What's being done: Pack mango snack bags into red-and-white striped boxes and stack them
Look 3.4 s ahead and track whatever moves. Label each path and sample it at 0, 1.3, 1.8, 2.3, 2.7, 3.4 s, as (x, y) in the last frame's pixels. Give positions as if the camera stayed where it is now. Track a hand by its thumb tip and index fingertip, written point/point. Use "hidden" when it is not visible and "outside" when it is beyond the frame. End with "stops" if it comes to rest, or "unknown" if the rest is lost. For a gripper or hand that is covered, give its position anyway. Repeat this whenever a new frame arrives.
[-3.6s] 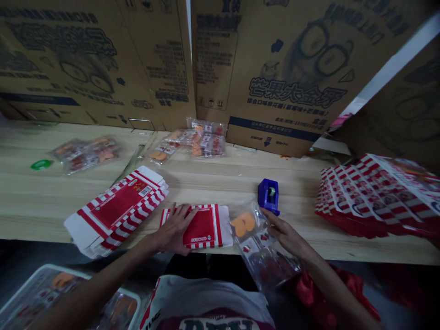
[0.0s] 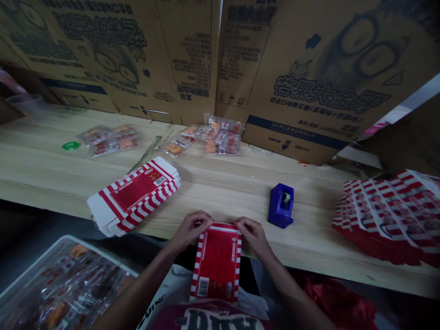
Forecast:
red-and-white striped box: (218, 262) (216, 264) (221, 254) (220, 261) (222, 264) (224, 269)
left hand: (212, 224)/(212, 227) (214, 224)/(214, 227) (218, 221)/(215, 227) (220, 227)/(221, 226) (222, 225)/(221, 227) (227, 229)/(225, 231)
right hand: (235, 226)/(236, 230) (267, 224)/(279, 219) (287, 206)/(288, 208) (289, 219)/(285, 219) (290, 222)/(287, 225) (229, 236)/(236, 231)

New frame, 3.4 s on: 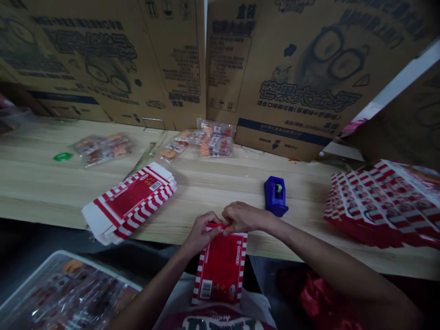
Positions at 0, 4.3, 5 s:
red-and-white striped box: (131, 199) hidden (220, 198)
right hand: (225, 233)/(232, 228) (239, 214)/(236, 207) (220, 214)/(219, 196)

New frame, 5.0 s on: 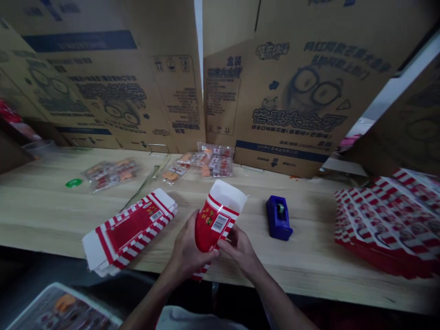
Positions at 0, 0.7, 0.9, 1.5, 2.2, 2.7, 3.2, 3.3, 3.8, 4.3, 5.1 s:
red-and-white striped box: (215, 225) (221, 238) (219, 250) (218, 276) (218, 286) (220, 291) (221, 291) (221, 292) (220, 294) (223, 287) (193, 271)
left hand: (215, 247)/(199, 209) (206, 243)/(206, 254) (204, 240)/(208, 234) (205, 230)/(207, 233) (210, 234)/(201, 246) (210, 240)/(213, 242) (211, 237)/(208, 240) (211, 239)/(208, 243) (212, 243)/(210, 248) (217, 242)/(216, 240) (210, 225)/(209, 224)
right hand: (218, 241)/(217, 221) (235, 225)/(233, 221) (231, 237)/(228, 235) (236, 235)/(233, 234) (233, 239)/(231, 239) (233, 240)/(231, 240) (233, 238)/(237, 240) (234, 239)/(237, 242) (246, 245)/(245, 239) (285, 223)/(286, 225) (279, 241)/(277, 245)

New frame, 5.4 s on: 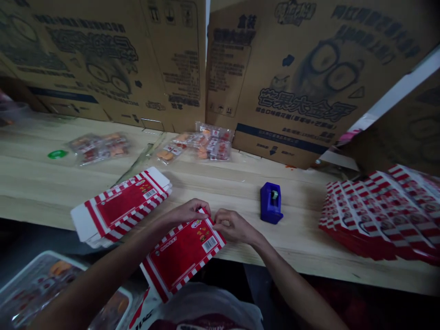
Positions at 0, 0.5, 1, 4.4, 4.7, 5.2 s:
red-and-white striped box: (183, 253) (180, 249) (174, 250) (204, 226) (199, 227) (198, 233)
clear mango snack bag: hidden hidden hidden hidden (265, 260) (256, 245)
left hand: (210, 218)/(209, 218) (203, 217)/(203, 215) (184, 208)/(185, 207) (200, 250)/(217, 212) (200, 250)/(213, 212) (201, 258)/(214, 219)
right hand: (214, 224)/(218, 230) (204, 222)/(209, 220) (202, 207)/(204, 212) unknown

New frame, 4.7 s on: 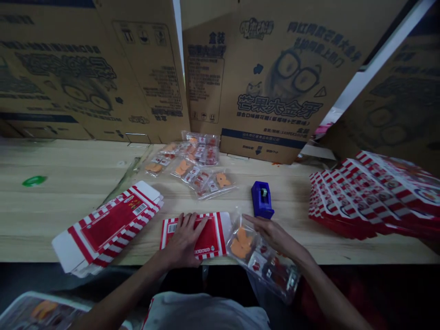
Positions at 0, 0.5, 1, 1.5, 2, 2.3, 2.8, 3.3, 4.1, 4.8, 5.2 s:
red-and-white striped box: (195, 237) (195, 243) (194, 244) (190, 241) (199, 250) (200, 250) (207, 246) (214, 269) (215, 272) (215, 274) (214, 277)
clear mango snack bag: (262, 258) (253, 246) (252, 245) (239, 240) (239, 247) (231, 246) hidden hidden hidden hidden hidden
left hand: (199, 260)/(208, 219) (201, 269)/(209, 226) (198, 276)/(209, 228) (194, 264)/(203, 224) (204, 277)/(215, 233) (206, 275)/(215, 230) (212, 241)/(193, 211) (202, 249)/(199, 227) (208, 246)/(205, 239) (203, 235)/(200, 223) (205, 237)/(204, 243)
right hand: (256, 227)/(245, 217) (233, 236)/(224, 230) (277, 234)/(274, 228) (258, 231)/(256, 228) (247, 233)/(244, 235) (229, 235)/(224, 237) (224, 233)/(235, 233) (227, 241)/(227, 228) (228, 239)/(228, 235) (225, 235)/(229, 235) (227, 237)/(228, 240)

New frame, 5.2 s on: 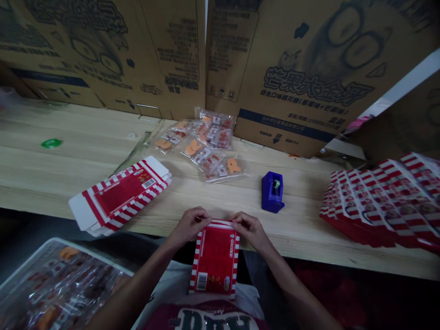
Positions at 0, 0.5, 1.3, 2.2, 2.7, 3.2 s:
left hand: (211, 220)/(209, 225) (211, 216)/(210, 221) (211, 221)/(215, 215) (215, 220)/(214, 219) (217, 222)/(214, 218) (225, 223)/(224, 221)
right hand: (234, 223)/(233, 226) (235, 220)/(235, 223) (234, 226)/(235, 220) (279, 197)/(278, 200) (279, 210)/(276, 212) (252, 218)/(254, 222)

